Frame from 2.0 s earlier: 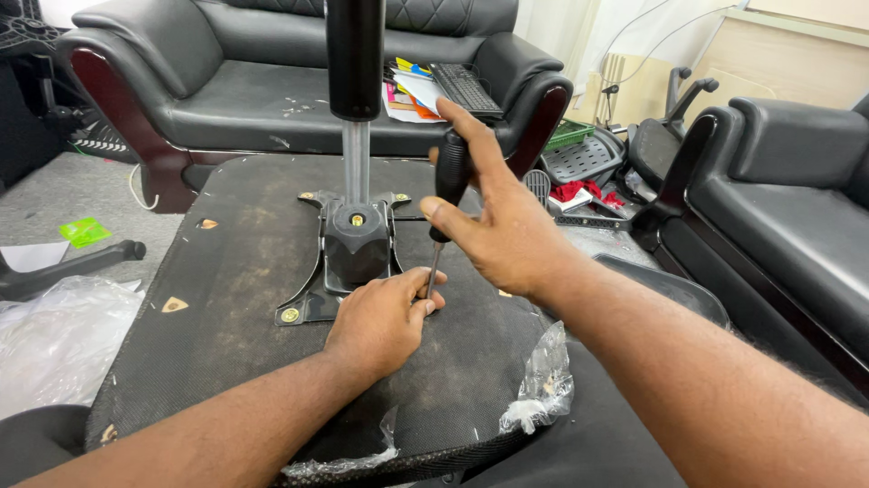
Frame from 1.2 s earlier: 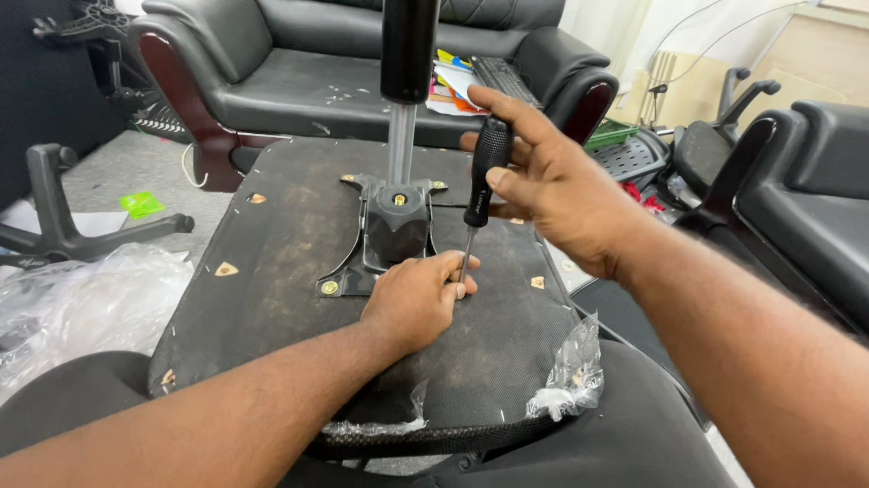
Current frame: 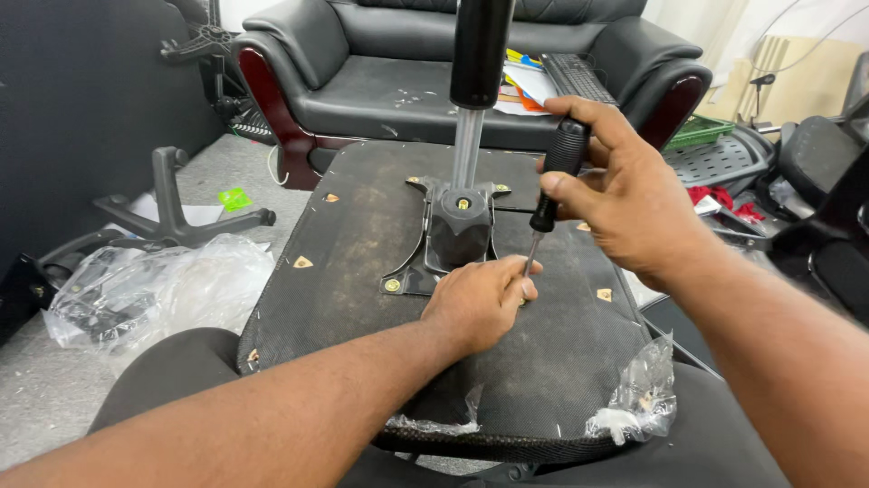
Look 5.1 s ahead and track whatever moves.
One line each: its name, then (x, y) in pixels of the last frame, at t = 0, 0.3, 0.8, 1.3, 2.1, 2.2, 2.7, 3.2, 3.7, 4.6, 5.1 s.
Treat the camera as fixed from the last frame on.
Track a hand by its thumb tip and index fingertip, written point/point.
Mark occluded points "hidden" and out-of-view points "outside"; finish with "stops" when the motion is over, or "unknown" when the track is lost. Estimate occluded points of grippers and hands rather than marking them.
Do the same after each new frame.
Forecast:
right hand: (536, 187)/(545, 106) (541, 191)/(537, 100) (543, 187)/(552, 115) (537, 190)/(539, 101) (548, 185)/(554, 117) (547, 181)/(561, 116) (548, 172)/(554, 106) (552, 171)/(541, 108) (549, 176)/(543, 119) (552, 192)/(551, 114) (551, 186)/(565, 122)

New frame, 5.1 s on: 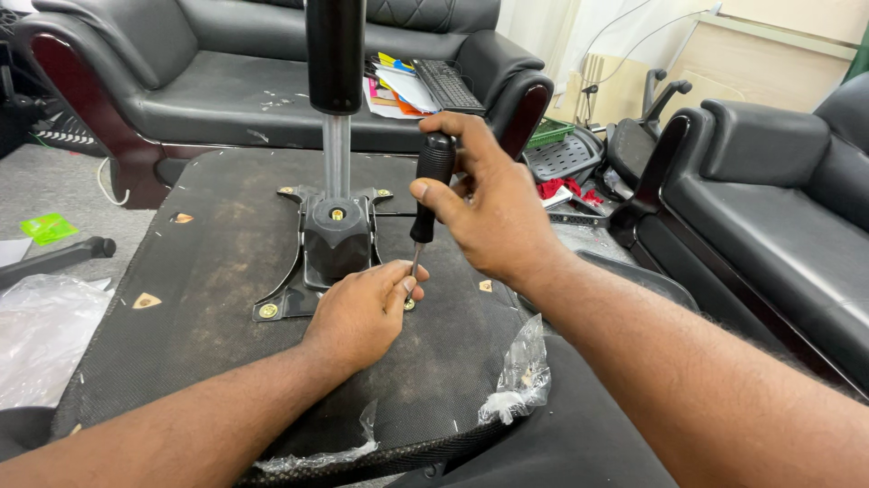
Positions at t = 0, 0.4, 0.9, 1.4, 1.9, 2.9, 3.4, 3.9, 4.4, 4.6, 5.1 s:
black-handled screwdriver: (426, 207) (420, 211) (411, 209) (417, 212) (425, 161) (372, 214) (390, 214) (393, 219) (381, 215) (372, 224) (375, 216)
black office chair seat with gas cylinder: (324, 281) (324, 281) (324, 281) (324, 281) (324, 281) (361, 288) (367, 282) stops
left hand: (410, 281)/(420, 281) (406, 280)/(418, 282) (403, 281)/(414, 282) (404, 284)/(415, 281) (273, 276)/(274, 260) (335, 348)/(332, 305) (375, 308)/(383, 282) (384, 310)/(392, 297) (381, 307)/(388, 300) stops
right hand: (423, 193)/(429, 129) (409, 201)/(401, 128) (405, 199)/(393, 116) (408, 201)/(408, 129) (422, 141)/(438, 57) (366, 199)/(369, 120) (389, 198)/(395, 123) (392, 207)/(381, 129) (371, 195)/(371, 127) (353, 196)/(356, 123) (367, 191)/(353, 116)

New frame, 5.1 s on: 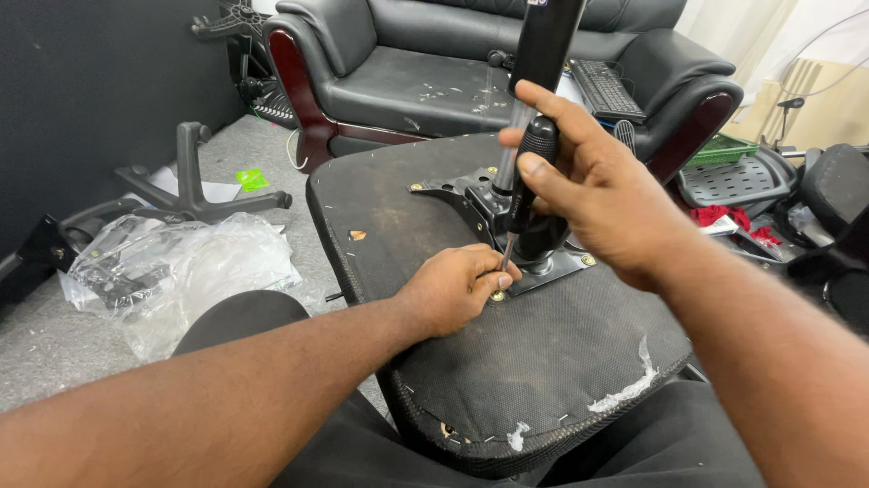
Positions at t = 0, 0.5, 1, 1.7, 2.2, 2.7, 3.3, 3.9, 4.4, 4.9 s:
black-handled screwdriver: (524, 194) (523, 194) (531, 200) (528, 202) (528, 203) (579, 183) (532, 191) (534, 177) (539, 184) (522, 184)
black office chair seat with gas cylinder: (502, 252) (502, 252) (502, 252) (502, 252) (476, 253) (459, 250) (483, 236) (469, 239) (468, 240) (461, 243)
left hand: (507, 280)/(514, 279) (505, 281)/(514, 279) (505, 286)/(515, 283) (495, 311)/(512, 271) (502, 300)/(509, 268) (498, 270)/(501, 243) (441, 307)/(395, 274) (510, 307)/(465, 251) (496, 290)/(482, 270) (493, 274)/(491, 267)
right hand: (524, 169)/(524, 99) (526, 179)/(520, 110) (524, 190)/(536, 117) (526, 191)/(536, 119) (522, 198)/(537, 118) (571, 178)/(598, 101) (522, 181)/(544, 112) (540, 161)/(574, 85) (540, 166)/(567, 96) (525, 170)/(527, 90)

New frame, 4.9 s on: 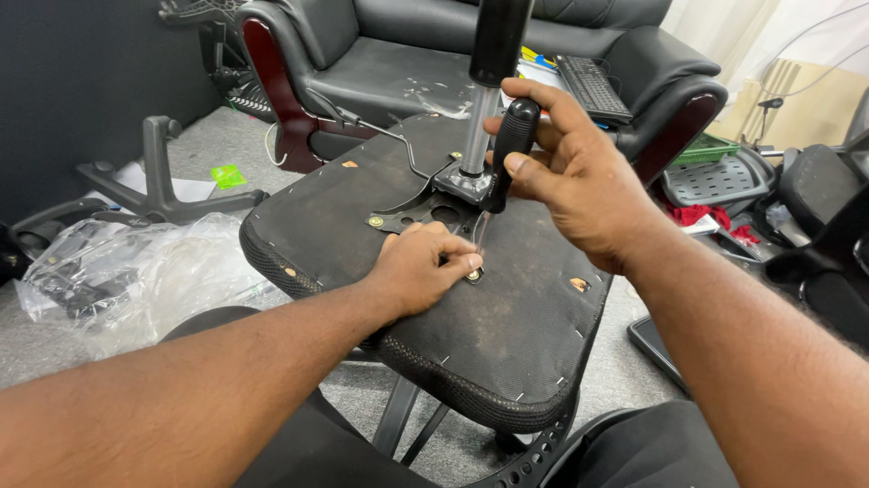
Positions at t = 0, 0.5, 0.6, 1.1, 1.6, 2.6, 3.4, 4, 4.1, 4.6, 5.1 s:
black-handled screwdriver: (502, 176) (505, 180) (504, 179) (491, 177) (492, 177) (494, 178) (492, 175) (492, 178) (493, 179) (522, 174) (567, 174)
black office chair seat with gas cylinder: (449, 236) (449, 236) (449, 236) (449, 236) (449, 236) (449, 236) (449, 236) (449, 236) (449, 236) (425, 225) (435, 214)
left hand: (476, 267)/(474, 260) (478, 256)/(481, 252) (479, 251)/(483, 250) (476, 251)/(489, 252) (478, 254)/(488, 250) (477, 256)/(490, 252) (476, 256)/(491, 249) (475, 257)/(489, 252) (474, 259)/(487, 252) (479, 257)/(456, 211) (532, 239)/(497, 197)
right hand: (504, 162)/(506, 84) (493, 145)/(499, 109) (493, 143)/(501, 98) (486, 154)/(477, 72) (488, 165)/(481, 87) (473, 167)/(491, 88) (477, 165)/(501, 91) (471, 165)/(497, 91) (474, 165)/(502, 95) (511, 175)/(562, 79) (554, 169)/(619, 85)

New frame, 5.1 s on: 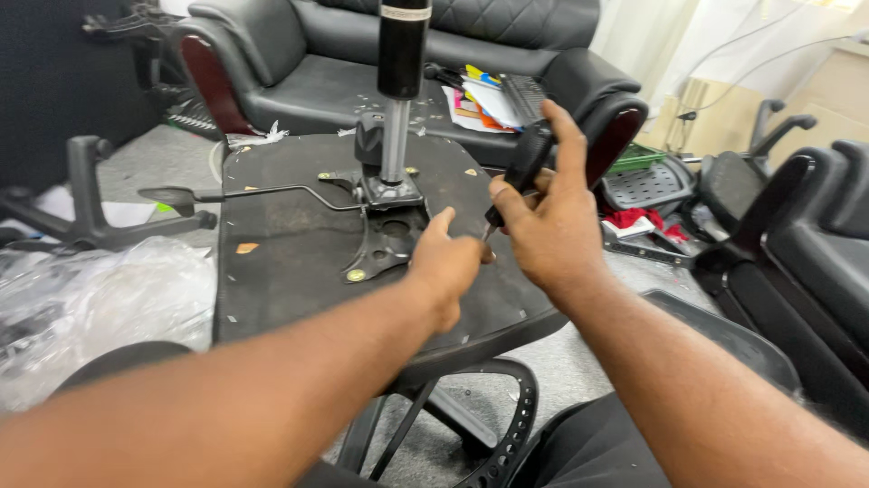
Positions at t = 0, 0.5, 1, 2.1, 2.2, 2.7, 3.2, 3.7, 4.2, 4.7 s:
black-handled screwdriver: (511, 190) (441, 185) (441, 190) (404, 186) (419, 181) (401, 181) (406, 180) (423, 179) (414, 187) (418, 190)
black office chair seat with gas cylinder: (387, 230) (382, 244) (379, 247) (370, 248) stops
left hand: (485, 252)/(451, 210) (396, 295)/(389, 259) (405, 287)/(405, 279) (409, 274)/(405, 277) (409, 277)/(406, 276) (414, 278)/(407, 281) (412, 279)/(408, 281) (408, 287)/(406, 283) stops
right hand: (498, 185)/(554, 103) (436, 185)/(479, 90) (436, 194)/(463, 100) (393, 165)/(392, 90) (403, 166)/(417, 105) (385, 160)/(388, 93) (393, 170)/(402, 97) (423, 155)/(433, 97) (407, 180)/(414, 90) (395, 180)/(403, 107)

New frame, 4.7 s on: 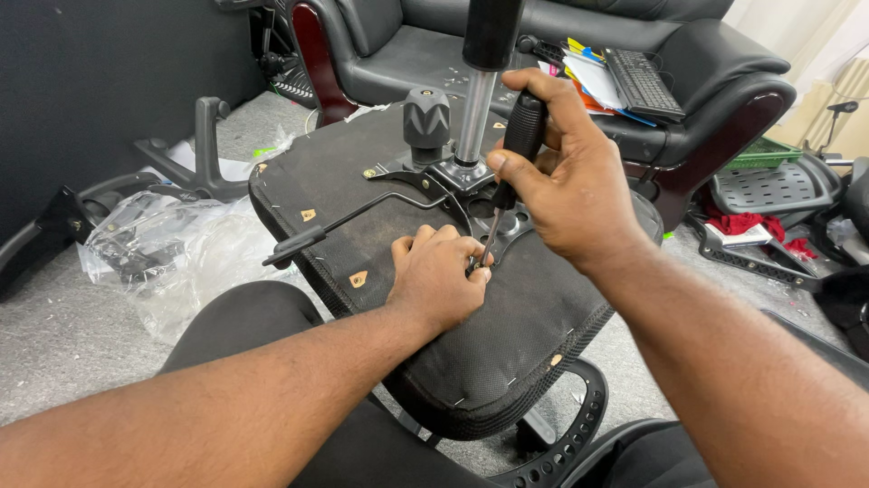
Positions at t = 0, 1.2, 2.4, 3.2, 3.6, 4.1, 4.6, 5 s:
black-handled screwdriver: (512, 172) (534, 181) (559, 178) (638, 211) (544, 268) (536, 257) (560, 260) (603, 250)
black office chair seat with gas cylinder: (448, 232) (442, 231) (430, 230) (430, 230) (441, 222) (438, 223) (454, 214) (475, 220)
left hand: (484, 274)/(484, 268) (499, 272)/(494, 261) (506, 280)/(491, 238) (581, 229)/(545, 214) (449, 225)/(440, 232) (465, 222)/(454, 236) (485, 212)/(474, 225) (450, 293)/(445, 308)
right hand: (490, 160)/(508, 82) (524, 77)/(534, 120) (549, 90)/(571, 157) (604, 195)/(612, 208) (526, 283)/(549, 278) (521, 275)/(541, 268) (568, 273)/(574, 264) (608, 271)/(613, 256)

